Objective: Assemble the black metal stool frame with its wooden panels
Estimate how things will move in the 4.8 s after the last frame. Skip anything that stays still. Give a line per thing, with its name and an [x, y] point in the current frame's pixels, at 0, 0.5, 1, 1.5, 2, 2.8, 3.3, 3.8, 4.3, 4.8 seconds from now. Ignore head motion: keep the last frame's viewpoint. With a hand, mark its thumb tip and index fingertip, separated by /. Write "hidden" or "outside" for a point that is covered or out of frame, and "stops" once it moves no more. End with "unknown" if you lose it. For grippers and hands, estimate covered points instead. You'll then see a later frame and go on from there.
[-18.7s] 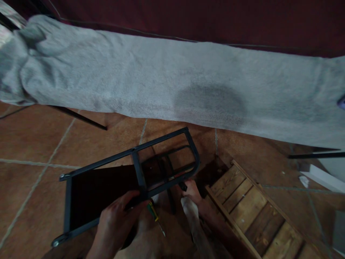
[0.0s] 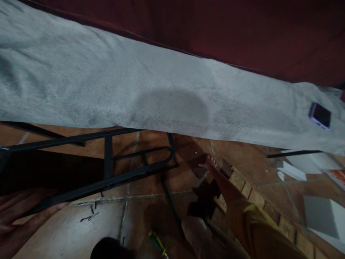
black metal stool frame with attached panel: hidden hidden [105, 161] [105, 170] [116, 175] [134, 168] [141, 164] [142, 161] [143, 162] [145, 163]
reddish-brown wooden panel: [194, 155] [192, 163] [185, 174] [167, 172] [164, 180] [169, 174] [171, 167] [169, 165] stops
right hand: [204, 160]/[205, 159] [198, 175]/[196, 173] [195, 191]/[192, 191] [174, 193]/[173, 193] [174, 210]/[172, 205] [175, 202]/[173, 195] [173, 195]/[172, 187] [170, 189]/[169, 185] [171, 186]/[168, 185] [171, 184]/[167, 187]

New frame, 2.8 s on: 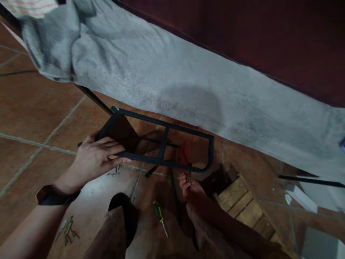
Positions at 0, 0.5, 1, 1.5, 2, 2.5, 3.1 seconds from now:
black metal stool frame with attached panel: [163, 144] [167, 143] [168, 141] [168, 142] [173, 142] [173, 145] [156, 141]
reddish-brown wooden panel: [184, 158] [187, 153] stops
left hand: [128, 162]/[123, 153] [134, 160]/[129, 153] [137, 159]/[131, 150] [136, 161]/[135, 148] [144, 166]/[154, 148] [159, 163]/[160, 156] [140, 161]/[143, 154]
right hand: [184, 181]/[184, 175] [184, 175]/[185, 170] [182, 171]/[182, 167] [183, 169]/[181, 167] [183, 167]/[181, 168] [182, 169]/[182, 169] [182, 170]/[182, 169]

